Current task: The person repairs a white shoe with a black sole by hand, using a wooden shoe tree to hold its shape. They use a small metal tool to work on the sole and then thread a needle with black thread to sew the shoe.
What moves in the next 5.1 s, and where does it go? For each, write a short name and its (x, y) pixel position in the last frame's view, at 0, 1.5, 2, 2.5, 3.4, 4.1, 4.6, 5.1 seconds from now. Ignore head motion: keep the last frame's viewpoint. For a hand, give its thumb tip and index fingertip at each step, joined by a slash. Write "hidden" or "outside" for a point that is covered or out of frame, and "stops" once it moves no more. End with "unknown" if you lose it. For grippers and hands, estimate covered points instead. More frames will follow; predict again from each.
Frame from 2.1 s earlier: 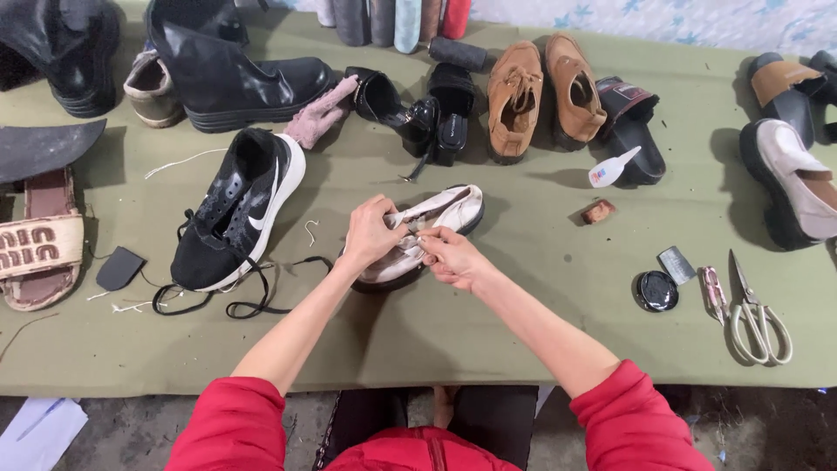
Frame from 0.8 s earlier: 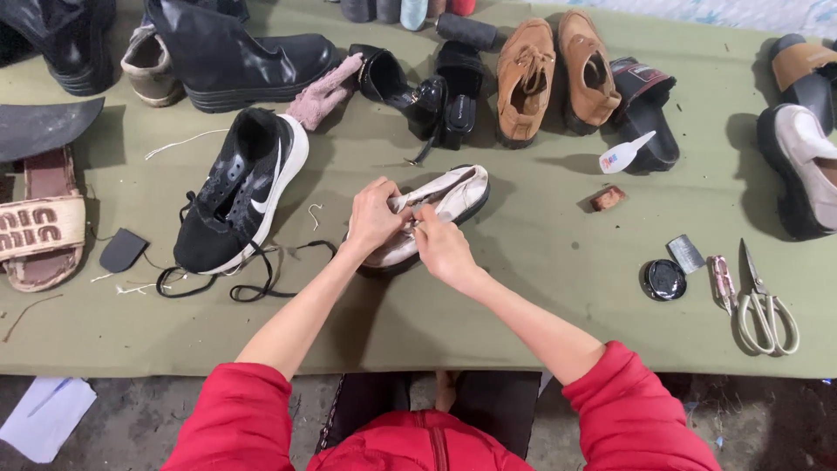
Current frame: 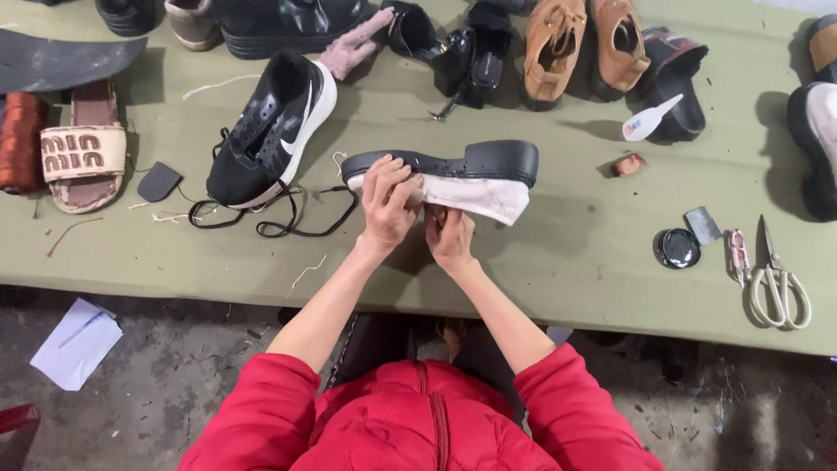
white loafer with black sole: (442, 181) (443, 164) (440, 171) (439, 166) (453, 178) (466, 188) stops
left hand: (421, 179)/(418, 178) (433, 154)/(425, 146) (440, 145)/(430, 153) (437, 135)/(426, 153) (451, 203)/(453, 173) (448, 211)/(457, 188) (457, 210)/(455, 190) (451, 210)/(446, 178)
right hand: (434, 208)/(442, 207) (431, 173)/(443, 163) (426, 182)/(436, 164) (422, 183)/(430, 166) (438, 215)/(455, 204) (446, 215)/(461, 205) (458, 210)/(457, 198) (459, 212)/(458, 203)

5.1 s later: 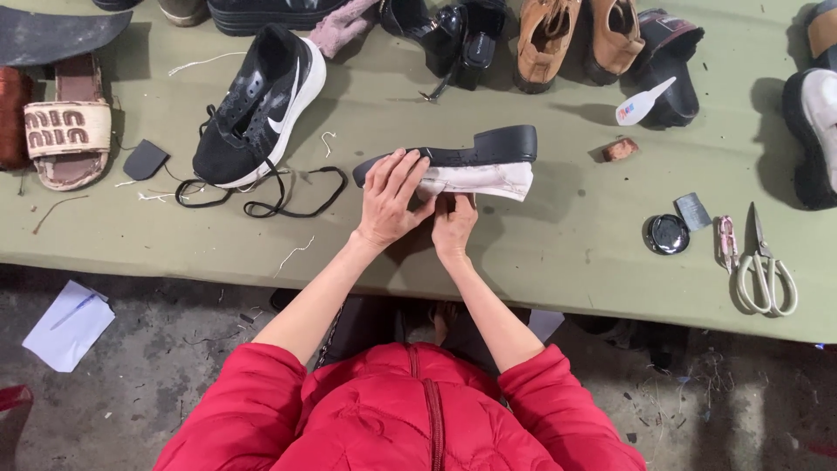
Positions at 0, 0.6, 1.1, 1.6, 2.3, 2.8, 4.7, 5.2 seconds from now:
white loafer with black sole: (449, 166) (452, 146) (453, 151) (475, 151) (511, 156) (505, 166) stops
black Nike sneaker: (260, 107) (260, 107) (260, 107) (260, 107) (267, 99) (184, 77) (246, 104) (246, 104)
left hand: (434, 192)/(428, 159) (381, 171)/(382, 158) (344, 187)/(338, 169) (399, 161)/(387, 128) (285, 166)/(210, 100) (198, 135)/(126, 72) unknown
right hand: (445, 196)/(444, 187) (452, 177)/(459, 172) (452, 178)/(460, 168) (468, 181)/(474, 178) (494, 186)/(507, 177) (490, 195)/(509, 175) (484, 190)/(505, 181) (484, 189)/(508, 176)

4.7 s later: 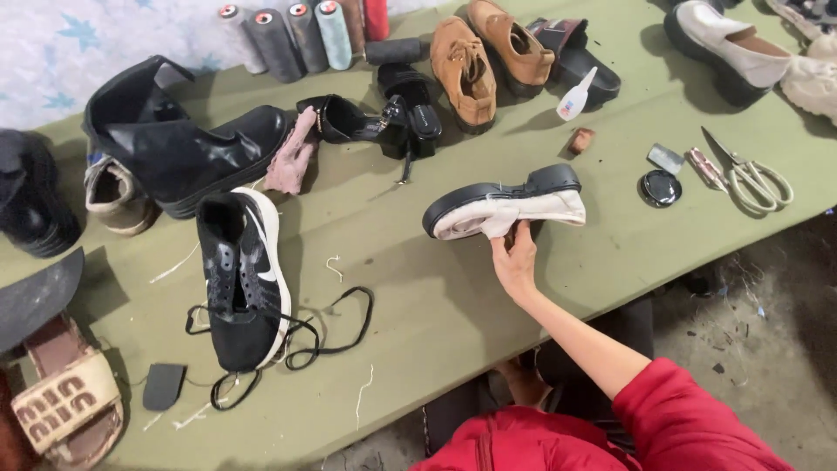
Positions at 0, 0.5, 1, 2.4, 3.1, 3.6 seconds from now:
white loafer with black sole: (505, 207) (503, 204) (443, 196) stops
black thread spool: hidden hidden (211, 304) (371, 234) (348, 281) (378, 274)
pink thread snips: (706, 167) (706, 167) (706, 167) (740, 110) (421, 294) (344, 269)
right hand: (499, 232)/(511, 215) (497, 231)/(510, 209) (449, 229)/(449, 218) (720, 138)/(734, 133) (409, 275)/(394, 280) (358, 270)/(347, 275)

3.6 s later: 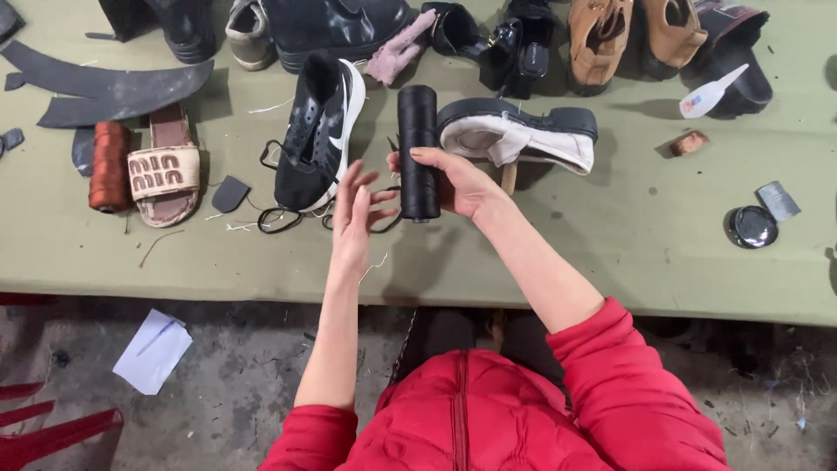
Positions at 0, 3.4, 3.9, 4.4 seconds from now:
black thread spool: (418, 153) (398, 239) stops
pink thread snips: (395, 148) (428, 155) (429, 152) (422, 110)
right hand: (404, 149)/(395, 155) (422, 177)/(421, 177) (417, 169)/(414, 168) (408, 131)/(406, 137)

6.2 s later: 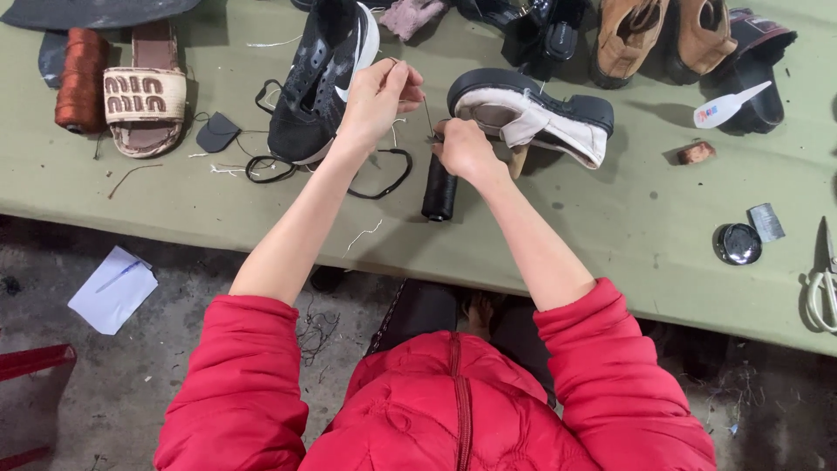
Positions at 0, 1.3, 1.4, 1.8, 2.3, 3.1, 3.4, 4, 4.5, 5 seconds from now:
black thread spool: (441, 181) (441, 181) (441, 181) (441, 181) (460, 182) (217, 12) (225, 25) (219, 43) stops
pink thread snips: (435, 137) (435, 139) (437, 141) (462, 155) (513, 199) (508, 192) (506, 193) (719, 202) (760, 227) (797, 250)
strand of black thread: (428, 114) (429, 106) (423, 111) (402, 127) (380, 144) (374, 135) (374, 135) hidden hidden hidden
left hand: (402, 65)/(417, 87) (409, 54)/(428, 76) (403, 38)/(419, 61) (355, 67)/(322, 80) (461, 182)/(428, 147) (230, 41)/(192, 5) (232, 54)/outside (412, 201)/(406, 179) (407, 203)/(409, 187) (406, 203)/(412, 192)
right hand: (437, 147)/(440, 149) (437, 145)/(427, 139) (436, 145)/(427, 139) (459, 167)/(450, 146) (509, 201)/(510, 178) (504, 196)/(505, 173) (503, 196)/(505, 174) (714, 215)/(726, 197) (813, 233)/outside (530, 163)/(540, 156)

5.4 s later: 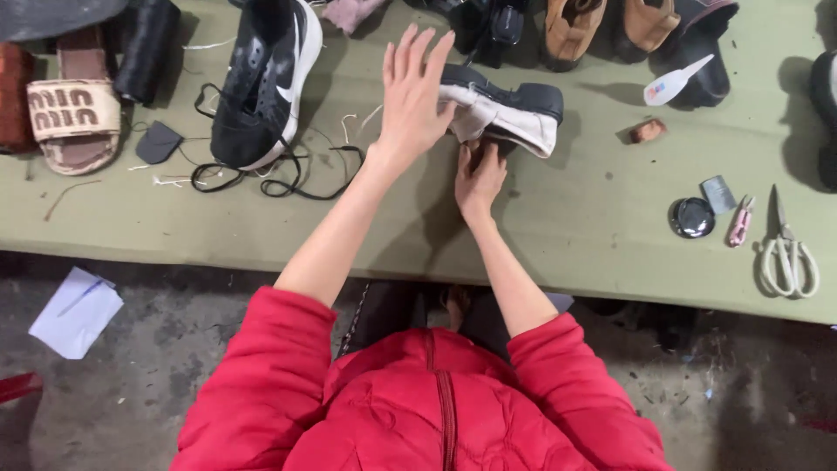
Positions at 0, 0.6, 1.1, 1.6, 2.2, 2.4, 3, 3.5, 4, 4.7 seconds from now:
wooden-handled awl: (476, 154) (474, 161) (473, 168) (474, 162) (475, 160) (477, 159) (484, 157) (499, 140) stops
left hand: (445, 105)/(446, 44) (446, 126)/(461, 84) (450, 137)/(450, 100) (449, 135)/(451, 89) (469, 112)/(453, 91) (469, 110)/(455, 91) (463, 112)/(459, 93) (452, 114)/(447, 79) (427, 124)/(430, 94) (429, 129)/(421, 92)
right hand: (468, 149)/(479, 149) (473, 154)/(479, 155) (472, 161)/(483, 146) (471, 158)/(480, 144) (471, 152)/(481, 140) (473, 152)/(484, 140) (480, 153)/(489, 144) (496, 136)/(505, 128) stops

